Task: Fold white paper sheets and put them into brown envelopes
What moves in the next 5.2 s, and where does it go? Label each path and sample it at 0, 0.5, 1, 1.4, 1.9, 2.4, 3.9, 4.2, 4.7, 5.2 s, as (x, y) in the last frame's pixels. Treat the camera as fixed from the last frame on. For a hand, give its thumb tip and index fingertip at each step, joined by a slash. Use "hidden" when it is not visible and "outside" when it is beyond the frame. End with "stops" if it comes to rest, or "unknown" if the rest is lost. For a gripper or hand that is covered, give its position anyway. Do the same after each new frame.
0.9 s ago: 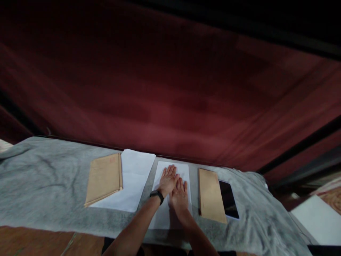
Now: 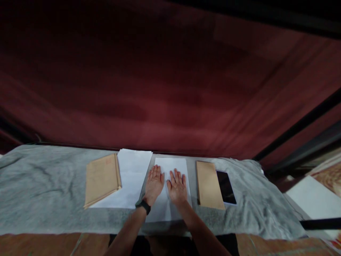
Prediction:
right hand: (169, 182)/(170, 172) (170, 182)/(171, 173) (173, 197)/(174, 186) (176, 201)/(178, 189) (180, 205)/(183, 192) (177, 212)/(178, 199) (176, 218)/(177, 201) (177, 218)/(179, 201) (177, 216)/(180, 200) (177, 215)/(179, 200)

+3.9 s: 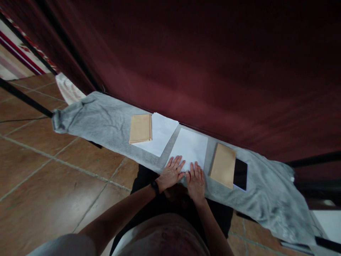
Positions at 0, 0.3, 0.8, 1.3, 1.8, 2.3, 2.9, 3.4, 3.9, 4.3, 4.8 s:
left hand: (184, 174)/(185, 162) (183, 173)/(185, 162) (195, 162)/(195, 152) (190, 149)/(188, 140) (195, 141)/(195, 133) (172, 164)/(175, 155) (170, 166)/(177, 164) (173, 155)/(173, 155) (171, 151)/(172, 141) (177, 154)/(181, 146) (181, 153)/(184, 145)
right hand: (188, 174)/(191, 164) (188, 175)/(193, 165) (189, 173)/(193, 164) (188, 172)/(193, 164) (188, 172)/(193, 163) (187, 172)/(193, 163) (188, 173)/(192, 165) (201, 176)/(200, 170) (200, 167)/(199, 164) (195, 164)/(197, 157) (189, 156)/(193, 150)

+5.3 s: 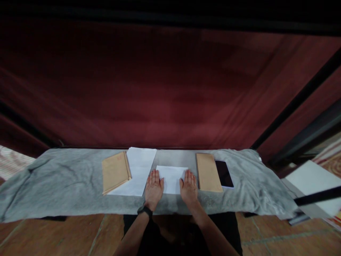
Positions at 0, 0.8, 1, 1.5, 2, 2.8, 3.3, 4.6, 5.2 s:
white paper sheet: (172, 180) (170, 179) (170, 179) (170, 180) (170, 179) (170, 179) (171, 179) (169, 188) (173, 175)
left hand: (162, 180)/(157, 171) (161, 180)/(157, 171) (162, 180)/(157, 171) (172, 183)/(170, 172) (171, 180)/(169, 171) (184, 178)/(184, 170) (166, 170)/(167, 164) (162, 176)/(159, 178) (163, 177)/(163, 174)
right hand: (181, 180)/(185, 171) (176, 177)/(180, 169) (181, 179)/(185, 171) (178, 198)/(182, 185) (178, 198)/(182, 185) (178, 197)/(181, 186) (179, 198)/(182, 185) (180, 195)/(180, 181) (182, 178)/(178, 178)

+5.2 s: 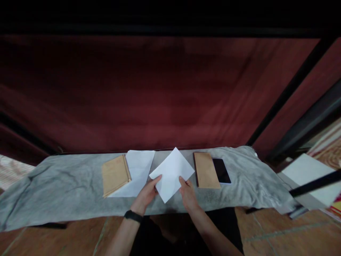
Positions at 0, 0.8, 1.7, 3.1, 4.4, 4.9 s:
white paper sheet: (172, 174) (171, 181) (171, 181) (172, 179) (169, 175) (170, 177)
left hand: (162, 176)/(162, 174) (168, 181)/(169, 170) (163, 185)/(160, 174) (163, 183)/(162, 172) (161, 183)/(155, 173) (160, 184)/(155, 173)
right hand: (180, 176)/(176, 177) (174, 181)/(172, 172) (178, 179)/(180, 169) (181, 172)/(182, 175) (182, 177)/(182, 179) (182, 178)/(183, 179)

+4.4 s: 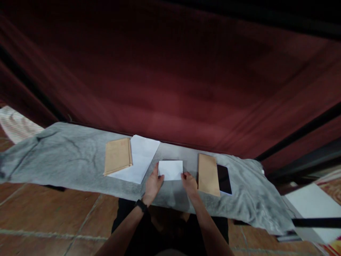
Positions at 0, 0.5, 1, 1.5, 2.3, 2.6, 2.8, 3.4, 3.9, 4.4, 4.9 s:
left hand: (161, 176)/(157, 164) (160, 177)/(157, 164) (168, 183)/(172, 170) (164, 178)/(162, 166) (171, 180)/(169, 168) (170, 181)/(168, 168) (169, 181)/(168, 169) (170, 180)/(167, 167) (162, 176)/(160, 166) stops
right hand: (183, 175)/(182, 177) (182, 176)/(183, 177) (169, 177)/(168, 169) (175, 179)/(177, 169) (176, 180)/(177, 171) (173, 176)/(175, 167) (167, 173)/(168, 166) (172, 174)/(175, 165) (178, 175)/(181, 167) (171, 182)/(173, 172) (178, 183)/(181, 173)

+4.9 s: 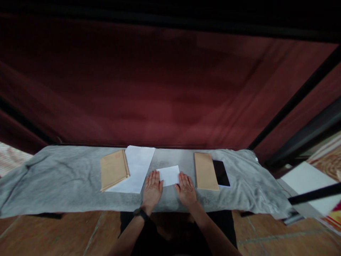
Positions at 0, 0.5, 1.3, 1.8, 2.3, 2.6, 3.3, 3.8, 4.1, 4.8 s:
white paper sheet: (168, 176) (168, 176) (168, 175) (166, 176) (170, 181) stops
left hand: (162, 183)/(159, 173) (169, 190)/(167, 179) (169, 181)/(172, 178) (167, 182)/(164, 187) (176, 189)/(176, 182) (176, 189)/(176, 178) (170, 185)/(169, 174) (169, 183)/(167, 173) (183, 189)/(185, 180) (182, 187)/(186, 178)
right hand: (177, 185)/(179, 175) (178, 185)/(179, 175) (184, 183)/(184, 174) (181, 178)/(178, 174) (182, 186)/(181, 177) (183, 185)/(182, 177) (177, 185)/(178, 175) (181, 197)/(180, 185) (183, 199)/(180, 190) (187, 198)/(181, 192)

